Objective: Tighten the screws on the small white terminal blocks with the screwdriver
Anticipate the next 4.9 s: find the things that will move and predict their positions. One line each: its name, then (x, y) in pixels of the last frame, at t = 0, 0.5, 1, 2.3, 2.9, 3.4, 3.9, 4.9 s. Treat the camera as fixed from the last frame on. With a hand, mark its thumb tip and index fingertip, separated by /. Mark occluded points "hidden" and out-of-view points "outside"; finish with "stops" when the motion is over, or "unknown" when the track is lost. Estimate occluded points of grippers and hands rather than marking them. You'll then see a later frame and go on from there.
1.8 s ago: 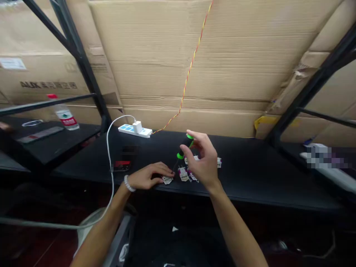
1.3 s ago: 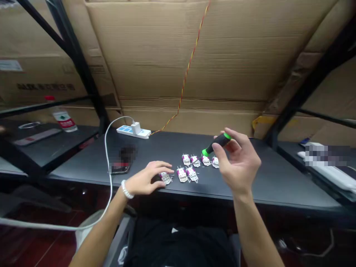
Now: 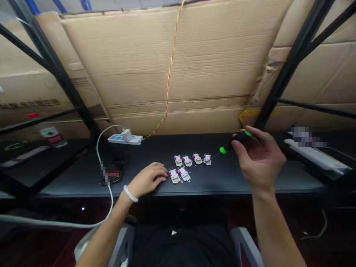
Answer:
green and black screwdriver: (232, 144) (237, 143) (240, 142) (241, 142) (233, 143) stops
white and purple terminal block: (174, 176) (174, 176) (174, 176) (171, 164) (174, 163) stops
left hand: (167, 178)/(169, 180) (164, 174)/(165, 174) (167, 176)/(170, 170) (162, 171)/(164, 167) (163, 170)/(165, 172) (166, 171)/(169, 170) (183, 185)/(185, 189) (174, 170)/(179, 165)
right hand: (230, 143)/(245, 128) (235, 142)/(249, 127) (238, 140)/(257, 124) (239, 141)/(256, 125) (232, 141)/(245, 127) stops

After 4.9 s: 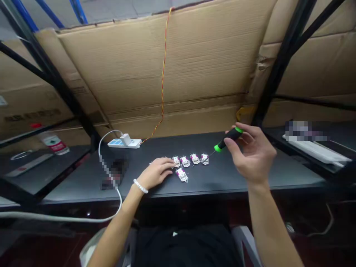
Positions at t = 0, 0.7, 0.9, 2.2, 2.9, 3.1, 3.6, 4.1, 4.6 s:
green and black screwdriver: (225, 142) (224, 142) (224, 142) (214, 148) (196, 172) (193, 173) (192, 171) (192, 173) (196, 171)
white and purple terminal block: (182, 174) (184, 177) (184, 178) hidden (174, 180) stops
left hand: (171, 171)/(177, 166) (183, 179)/(186, 170) (184, 182)/(187, 177) (185, 184)/(188, 189) (176, 172)/(178, 174) (176, 172)/(178, 174) (178, 169)/(176, 167) (176, 170)/(176, 172) (172, 178)/(174, 183)
right hand: (224, 140)/(234, 126) (223, 140)/(233, 126) (223, 141)/(232, 127) (213, 148)/(217, 132) (182, 176)/(182, 175) (180, 173)/(179, 176) (180, 168)/(180, 171) (178, 172)/(177, 174) (183, 171)/(181, 170)

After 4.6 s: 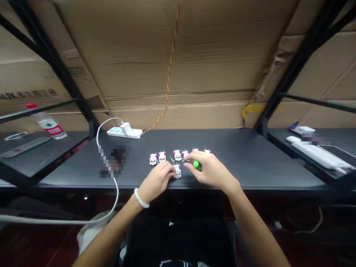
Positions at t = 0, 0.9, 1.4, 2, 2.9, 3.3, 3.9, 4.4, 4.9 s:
green and black screwdriver: (200, 166) (198, 169) (193, 173) (187, 174) (185, 174) (186, 173) (186, 174) (183, 178) (183, 178)
left hand: (173, 171)/(175, 176) (176, 176)/(178, 179) (173, 169)/(174, 172) (173, 171)/(171, 172) (174, 171)/(169, 170) (172, 169)/(171, 168) (172, 176)/(177, 170) stops
right hand: (186, 165)/(184, 164) (186, 168)/(183, 168) (181, 173)/(177, 172) (177, 172)/(174, 174) (173, 176)/(173, 175) (175, 172)/(172, 173) (178, 174)/(175, 176) (177, 175)/(174, 173) (177, 175)/(176, 175)

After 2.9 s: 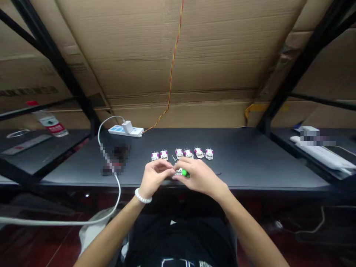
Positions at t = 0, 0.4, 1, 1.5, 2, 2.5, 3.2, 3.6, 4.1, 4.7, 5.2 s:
green and black screwdriver: (188, 174) (188, 172) (188, 174) (185, 177) (185, 177) (187, 177) (188, 178) (190, 177) (207, 154) (198, 151) (183, 153)
left hand: (177, 170)/(171, 169) (175, 168)/(173, 167) (174, 175)/(179, 169) (175, 175)/(179, 170) (175, 175)/(179, 170) (175, 175)/(179, 171) (175, 175)/(179, 171) (174, 175)/(178, 174) (177, 175)/(178, 176) stops
right hand: (175, 175)/(175, 174) (177, 171)/(174, 172) (180, 173)/(177, 175) (180, 174)/(176, 172) (179, 174)/(178, 174) (180, 175)/(178, 175) (180, 175)/(177, 178) (185, 175)/(176, 177) (203, 162)/(196, 146) (194, 153)/(201, 133) (181, 156)/(179, 134)

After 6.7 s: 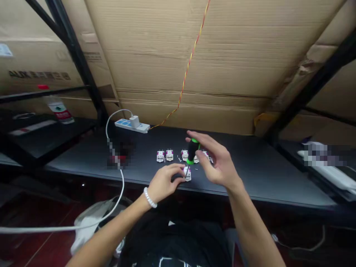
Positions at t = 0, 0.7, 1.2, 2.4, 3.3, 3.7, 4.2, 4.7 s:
right hand: (193, 153)/(187, 134) (196, 150)/(190, 135) (192, 151)/(190, 136) (202, 148)/(191, 131) (187, 152)/(186, 138) (185, 155)/(185, 140) (194, 151)/(187, 136) (196, 152)/(194, 134)

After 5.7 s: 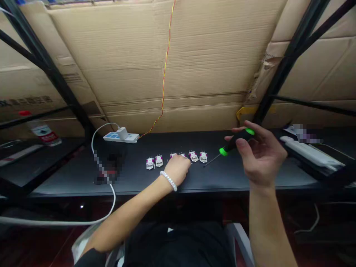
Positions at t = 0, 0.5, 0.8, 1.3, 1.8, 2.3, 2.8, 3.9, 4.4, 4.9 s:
green and black screwdriver: (233, 144) (230, 145) (223, 146) (214, 146) (210, 146) (210, 146) (209, 147) (195, 153) (193, 153) (191, 154)
left hand: (184, 168)/(185, 174) (184, 168)/(186, 171) (187, 172)/(187, 170) (184, 169)/(186, 172) (183, 167)/(181, 172) (182, 167)/(181, 171) (181, 167)/(181, 172) (177, 174)/(179, 178) (178, 175)/(179, 179) (176, 180)/(178, 179)
right hand: (235, 139)/(245, 123) (230, 141)/(239, 125) (222, 143)/(228, 126) (215, 143)/(219, 128) (211, 143)/(216, 129) (212, 143)/(217, 129) (206, 142)/(214, 131) (191, 151)/(195, 136) (190, 152)/(193, 138) (189, 152)/(190, 136)

